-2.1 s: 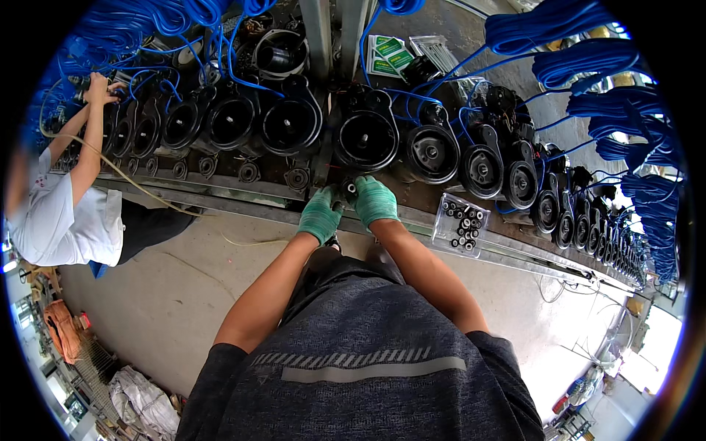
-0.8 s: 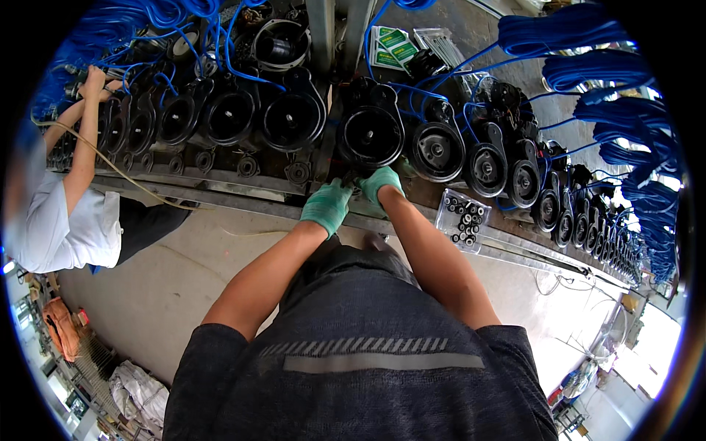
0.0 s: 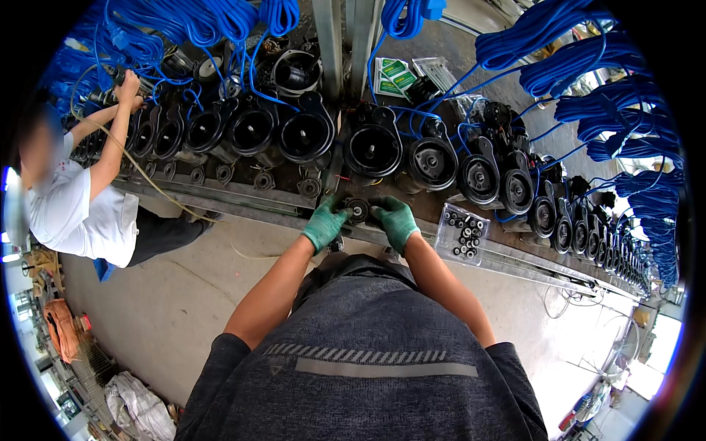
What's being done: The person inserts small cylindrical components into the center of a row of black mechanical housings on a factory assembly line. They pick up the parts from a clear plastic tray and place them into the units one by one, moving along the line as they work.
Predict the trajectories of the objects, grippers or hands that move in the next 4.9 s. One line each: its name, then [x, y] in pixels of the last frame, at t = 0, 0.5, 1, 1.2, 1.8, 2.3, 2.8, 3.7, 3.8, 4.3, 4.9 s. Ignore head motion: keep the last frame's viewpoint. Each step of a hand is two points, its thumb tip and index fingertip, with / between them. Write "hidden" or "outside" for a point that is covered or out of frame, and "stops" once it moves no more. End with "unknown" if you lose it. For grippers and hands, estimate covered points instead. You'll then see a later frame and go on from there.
dark metal cover plate: [354, 209] [364, 218] [371, 221] [374, 218] [370, 212] [372, 199] [366, 148] stops
dark metal cover plate: [309, 187] [309, 187] [309, 187] [309, 187] [309, 187] [309, 187] [308, 189] [339, 207] [354, 211] [399, 217] [406, 223]
small cylindrical seal: [356, 211] [363, 213] [371, 216] [375, 218] [372, 214] [374, 200] hidden hidden hidden hidden hidden
left hand: [351, 212]/[350, 194] [364, 219]/[366, 207] [366, 221]/[369, 209] [364, 220]/[370, 205] [372, 216]/[369, 199] [375, 209]/[364, 180] [313, 201]/[296, 173] [339, 205]/[343, 196] [348, 205]/[355, 198] [393, 213]/[400, 203] [403, 225]/[408, 209]
right hand: [372, 209]/[369, 201] [372, 225]/[376, 207] [377, 223]/[381, 209] [390, 215]/[384, 204] [386, 217]/[382, 202] [392, 199]/[386, 188] [379, 157]/[376, 148] [447, 222]/[454, 216] [446, 221]/[452, 215] [411, 223]/[409, 225] [415, 223]/[417, 221]

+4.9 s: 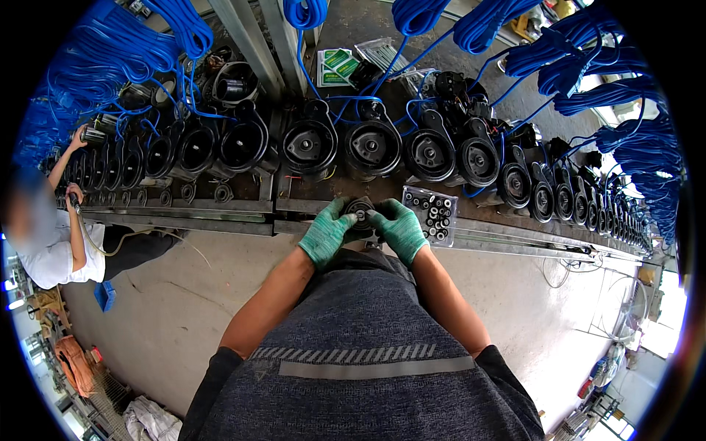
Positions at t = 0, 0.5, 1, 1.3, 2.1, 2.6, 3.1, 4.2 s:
clear plastic parts tray: [429, 216] [429, 216] [429, 216] [429, 216] [429, 216] [392, 210] [363, 213] [330, 207]
dark metal cover plate: [360, 214] [356, 218] [321, 205] [224, 133] [240, 144] stops
dark metal cover plate: [223, 193] [223, 193] [223, 193] hidden hidden [227, 192] [224, 187] [303, 217]
small cylindrical seal: [361, 214] [356, 220] [323, 204] hidden hidden hidden hidden hidden
left hand: [355, 217]/[360, 200] [355, 222]/[358, 204] [320, 207]/[321, 187] [225, 141]/[221, 123] [232, 160]/[230, 143] [238, 199]/[214, 184] [238, 197]/[217, 182] [293, 214]/[299, 204]
right hand: [369, 213]/[374, 210] [359, 220]/[367, 216] [384, 205]/[378, 204] [405, 227]/[399, 224] [454, 227]/[461, 222] [420, 234]/[423, 222] [397, 226]/[398, 217] [323, 214]/[325, 214]

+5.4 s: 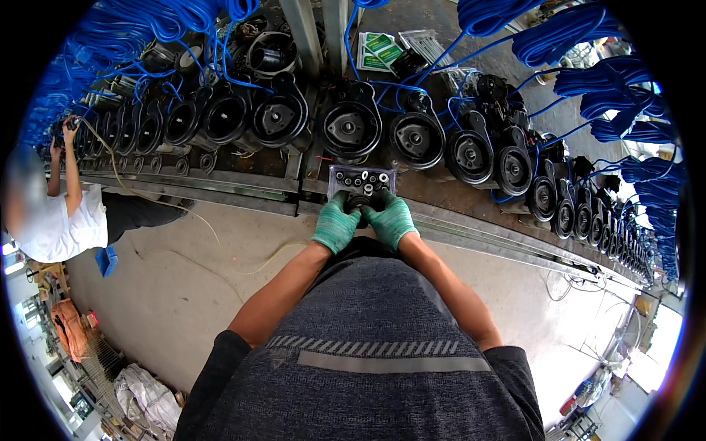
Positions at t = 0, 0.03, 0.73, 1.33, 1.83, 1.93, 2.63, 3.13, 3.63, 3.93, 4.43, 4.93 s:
dark metal cover plate: [357, 206] [357, 205] [251, 101] [226, 117] stops
dark metal cover plate: [207, 161] [207, 161] [207, 161] [207, 161] [207, 161] [207, 161] [206, 160] [255, 186] [335, 204] [347, 214] [354, 220] [173, 144]
small cylindrical seal: hidden hidden hidden hidden hidden hidden hidden [330, 203] [339, 205] [348, 212] [351, 222] [181, 142]
left hand: [358, 208]/[361, 198] [357, 207]/[360, 197] [249, 110]/[245, 96] [239, 123]/[234, 110] [200, 170]/[192, 165] [207, 183]/[196, 177] [221, 170]/[206, 149] [272, 198]/[267, 174] [336, 215]/[336, 184] [348, 220]/[347, 194] [349, 223]/[351, 205] [188, 143]/[180, 134]
right hand: [364, 208]/[363, 201] [366, 205]/[364, 199] [401, 208]/[396, 203] [403, 212]/[397, 208] [382, 220]/[385, 211] [377, 219]/[380, 211] [381, 218]/[382, 211] [335, 204]/[336, 200] [347, 205]/[352, 204] [359, 214]/[364, 209] [355, 220]/[363, 217] [391, 211]/[389, 203]

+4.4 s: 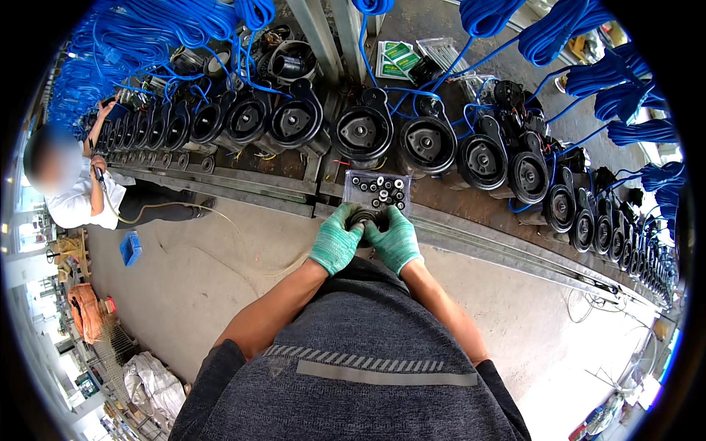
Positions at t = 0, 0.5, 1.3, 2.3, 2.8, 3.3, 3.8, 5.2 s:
dark metal cover plate: [363, 220] [197, 142] [206, 120] stops
dark metal cover plate: [207, 164] hidden hidden [213, 165] [265, 179] [313, 190] [318, 194] [177, 127]
small cylindrical seal: [363, 224] [205, 140] hidden hidden hidden hidden hidden hidden
left hand: [360, 225]/[363, 208] [211, 142]/[204, 133] [216, 133]/[211, 122] [222, 176]/[209, 158] [273, 194]/[278, 169] [316, 205]/[323, 178] [319, 201]/[326, 185] [184, 136]/[180, 129]
right hand: [367, 223]/[375, 220] [402, 215]/[402, 207] [396, 220]/[401, 213] [392, 220]/[395, 221] [319, 199]/[321, 199] [322, 195]/[331, 196] [324, 198]/[332, 195] [409, 224]/[417, 219]

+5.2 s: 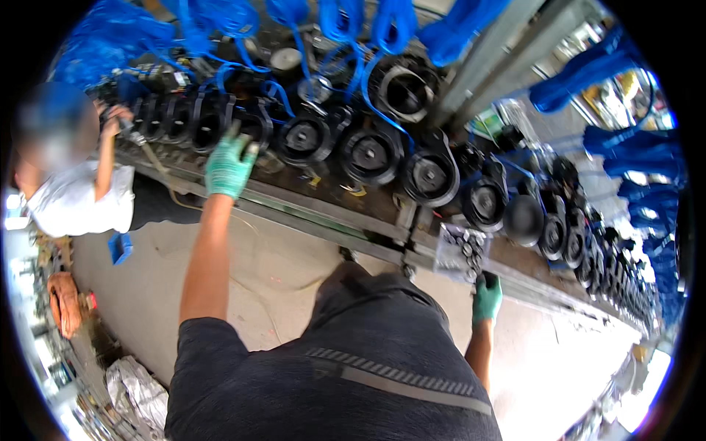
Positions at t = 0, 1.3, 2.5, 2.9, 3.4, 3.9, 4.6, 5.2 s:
clear plastic parts tray: [461, 252] [369, 222] stops
dark metal cover plate: hidden [230, 173] [275, 205] [316, 215] [340, 232] [343, 235] [342, 234] [332, 228]
small cylindrical seal: hidden hidden hidden [375, 239] [346, 234] [344, 237] [344, 237] [334, 229]
left hand: [250, 146]/[243, 134] [236, 188]/[216, 176] [273, 203]/[279, 191] [309, 206]/[323, 204] [334, 219]/[352, 223] [338, 233]/[350, 223] [341, 237]/[349, 225] [330, 229]/[338, 217]
right hand: [479, 274]/[483, 269] [398, 251]/[399, 245] [384, 249]/[377, 244] [374, 244]/[383, 238] [342, 243]/[357, 233] [350, 238]/[360, 235] [348, 239]/[354, 236] [345, 230]/[347, 230]

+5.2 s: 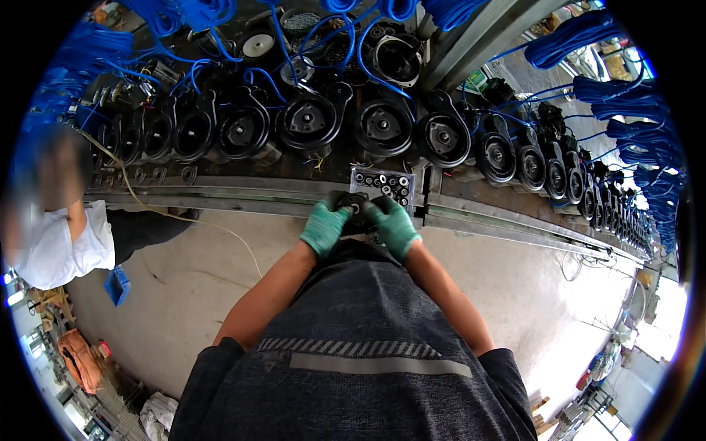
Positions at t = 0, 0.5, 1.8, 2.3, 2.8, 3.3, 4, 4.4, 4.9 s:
dark metal cover plate: [352, 207] [291, 177] [192, 134] stops
dark metal cover plate: [189, 174] [189, 174] [195, 176] [193, 179] [312, 203] [349, 209] [353, 212] [345, 209] [145, 136]
small cylindrical seal: [354, 208] [291, 180] hidden hidden hidden hidden hidden hidden hidden
small cylindrical seal: hidden hidden hidden hidden [367, 204] [351, 209] [352, 216] hidden hidden
left hand: [350, 209]/[355, 195] [287, 181]/[283, 163] [200, 179]/[179, 168] [195, 173]/[195, 173] [298, 193]/[310, 187] [343, 207]/[353, 193] [347, 218]/[353, 202] [331, 212]/[333, 196] [149, 141]/[142, 131]
right hand: [367, 207]/[366, 206] [397, 204]/[388, 204] [406, 230]/[408, 226] [394, 218]/[394, 208] [366, 203]/[368, 202] [359, 209]/[366, 206] [355, 217]/[362, 210] [349, 210]/[354, 204] [401, 222]/[399, 215]

